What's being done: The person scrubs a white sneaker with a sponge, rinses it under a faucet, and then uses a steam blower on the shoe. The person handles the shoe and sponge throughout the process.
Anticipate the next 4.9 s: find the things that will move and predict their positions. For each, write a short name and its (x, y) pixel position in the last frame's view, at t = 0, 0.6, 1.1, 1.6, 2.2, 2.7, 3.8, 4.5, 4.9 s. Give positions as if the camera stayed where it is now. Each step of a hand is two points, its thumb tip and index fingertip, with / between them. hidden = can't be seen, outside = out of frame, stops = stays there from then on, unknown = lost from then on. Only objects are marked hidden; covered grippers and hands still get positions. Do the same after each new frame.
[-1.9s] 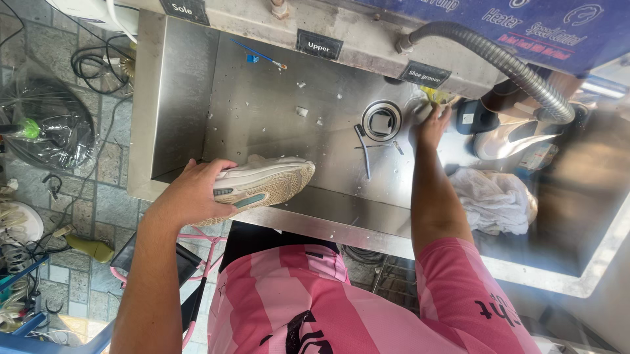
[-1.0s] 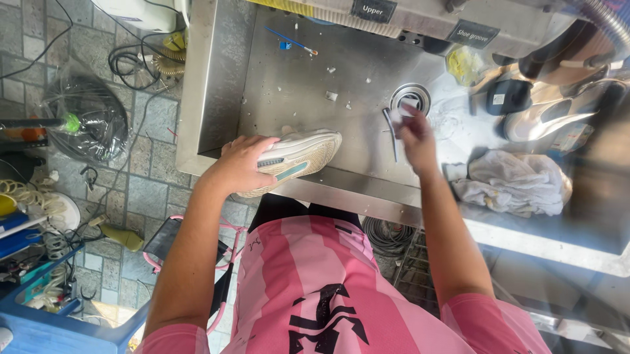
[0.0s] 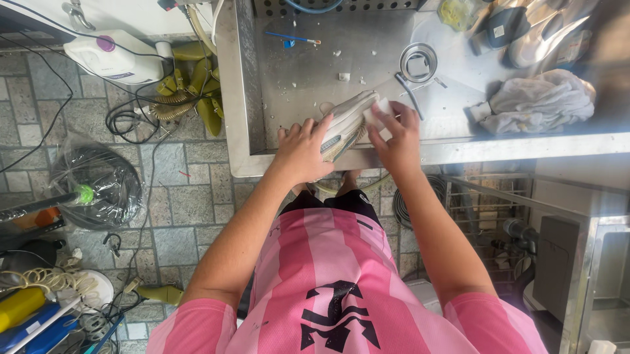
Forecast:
white sneaker with beige and teal sole: (343, 126) (334, 136) (329, 136) (328, 133) (327, 135) (331, 135) (328, 130) (323, 128) (316, 121)
small white sponge: (378, 113) (357, 125) (350, 118) (337, 122) (341, 121) (357, 113) (330, 133) (338, 121) (327, 120)
left hand: (325, 166)/(327, 113) (319, 144)/(325, 110) (319, 141)/(327, 116) (316, 138)/(327, 116) (317, 139)/(327, 116) (318, 135)/(326, 116) (312, 132)/(325, 114) (309, 140)/(321, 108) (316, 163)/(311, 107)
right hand: (372, 128)/(375, 107) (347, 140)/(357, 122) (344, 133)/(348, 115) (343, 137)/(343, 118) (341, 139)/(341, 124) (347, 128)/(352, 116) (336, 140)/(340, 125) (340, 125)/(345, 113) (323, 128)/(328, 116)

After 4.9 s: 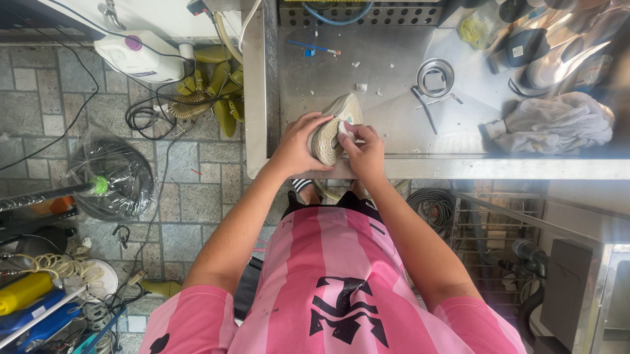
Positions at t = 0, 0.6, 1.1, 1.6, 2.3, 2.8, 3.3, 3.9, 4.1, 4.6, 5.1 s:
white sneaker with beige and teal sole: (334, 128) (314, 135) (303, 139) (298, 139) (283, 141) (269, 153) (273, 144) (276, 144) stops
small white sponge: (345, 128) (323, 153) (321, 151) (317, 150) (324, 123) (316, 130) (302, 136) (290, 146) (288, 154) (284, 151) (300, 139)
left hand: (331, 169)/(330, 114) (317, 171)/(310, 121) (308, 170)/(299, 123) (309, 165)/(292, 125) (289, 177)/(257, 136) (258, 187)/(233, 143) (270, 175)/(255, 130) stops
right hand: (340, 135)/(345, 124) (320, 156)/(320, 143) (316, 154)/(315, 146) (314, 150)/(314, 145) (323, 131)/(321, 123) (314, 138)/(314, 125) (297, 149)/(293, 138) (292, 155)/(289, 148) (289, 154)/(288, 147) (285, 161)/(283, 152) (298, 150)/(298, 142)

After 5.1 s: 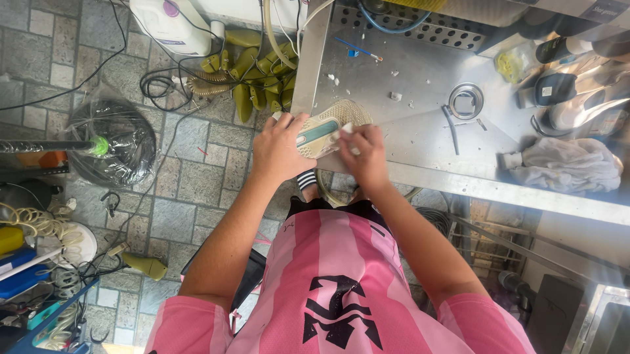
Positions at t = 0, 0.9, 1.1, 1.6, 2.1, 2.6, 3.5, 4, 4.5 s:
white sneaker with beige and teal sole: (326, 130) (333, 121) (360, 100) (382, 66) (378, 74) (383, 64) (383, 63) (383, 60) (407, 83)
small white sponge: (345, 132) (424, 113) (482, 48) hidden hidden hidden hidden hidden hidden
left hand: (310, 162)/(306, 114) (314, 154)/(305, 111) (339, 141)/(327, 98) (376, 110)/(349, 79) (378, 86)/(349, 55) (383, 53)/(374, 23) (383, 35)/(373, 26) (386, 28)/(381, 25) (384, 56)/(372, 31)
right hand: (341, 142)/(342, 135) (419, 118)/(431, 102) (485, 61)/(494, 35) (395, 127)/(400, 101) (380, 72)/(385, 52) (390, 43)/(397, 21) (391, 34)/(391, 29) (393, 31)/(394, 26) (423, 89)/(399, 62)

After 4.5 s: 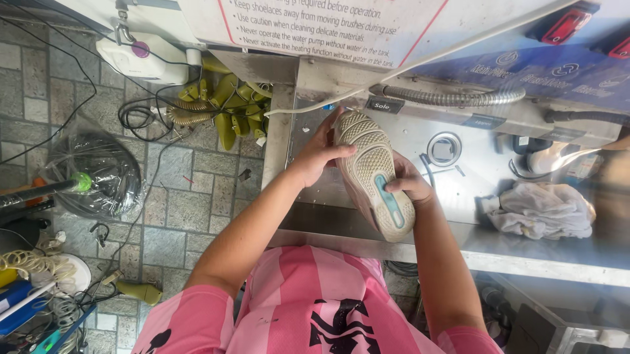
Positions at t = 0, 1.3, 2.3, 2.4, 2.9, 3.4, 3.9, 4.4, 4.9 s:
white sneaker with beige and teal sole: (374, 175) (393, 143) (353, 149) (341, 141) (310, 123) (326, 142) (377, 187) (430, 188) (421, 197)
left hand: (349, 152)/(339, 113) (354, 129)/(352, 107) (307, 147)/(297, 124) (295, 140)/(286, 121) (283, 121)/(263, 109) (281, 166)/(264, 131) (330, 215)/(328, 175) (384, 220)/(390, 196) (389, 230)/(387, 205)
right hand: (389, 188)/(367, 149) (431, 166)/(447, 144) (403, 166)/(407, 134) (390, 153)/(393, 125) (361, 112)/(359, 100) (363, 153)/(370, 119) (424, 204)/(445, 160) (476, 201)/(470, 167) (479, 193)/(466, 175)

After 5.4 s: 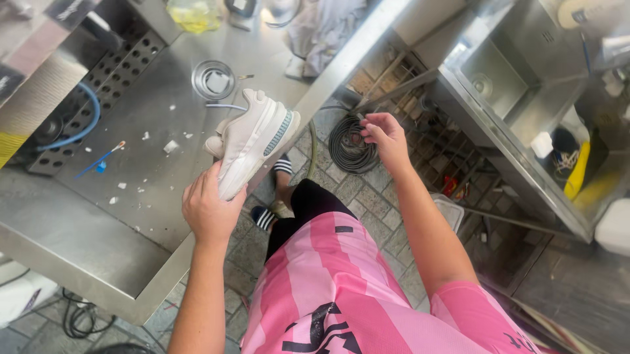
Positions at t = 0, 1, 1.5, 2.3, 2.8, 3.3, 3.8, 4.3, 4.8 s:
white sneaker with beige and teal sole: (252, 140) (287, 123) (252, 151) (244, 158) (242, 159) (241, 157) (242, 153) stops
small white sponge: hidden (478, 25) (447, 17) (269, 124) (271, 128) (259, 165) (254, 183) (252, 191) (260, 207)
left hand: (244, 185)/(221, 161) (288, 164)/(267, 140) (270, 193)/(242, 185) (259, 200)/(230, 175) (259, 207)/(228, 174) (258, 203)/(227, 173) (250, 206)/(226, 183) (252, 202)/(229, 187) (245, 199)/(234, 190)
right hand: (370, 126)/(368, 118) (478, 27)/(483, 14) (448, 17)/outside (272, 136)/(260, 120) (269, 139)/(256, 129) (271, 170)/(254, 162) (260, 191)/(247, 179) (261, 200)/(249, 187) (267, 214)/(257, 202)

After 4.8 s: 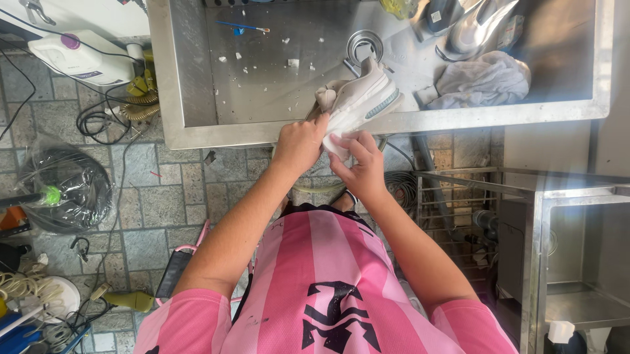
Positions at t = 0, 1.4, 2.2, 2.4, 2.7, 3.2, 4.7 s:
small white sponge: (337, 146) (361, 125) (362, 116) (349, 127) (352, 124) (350, 134) (359, 135)
left hand: (321, 136)/(323, 121) (324, 145)/(323, 122) (323, 141)/(323, 119) (325, 145)/(324, 122) (321, 140)/(324, 123) (321, 139)/(325, 117) (342, 144)/(353, 131)
right hand: (335, 155)/(339, 140) (359, 133)/(366, 122) (354, 130)/(355, 116) (352, 132)/(359, 119) (347, 132)/(356, 117) (339, 143)/(346, 129) (358, 145)/(359, 125)

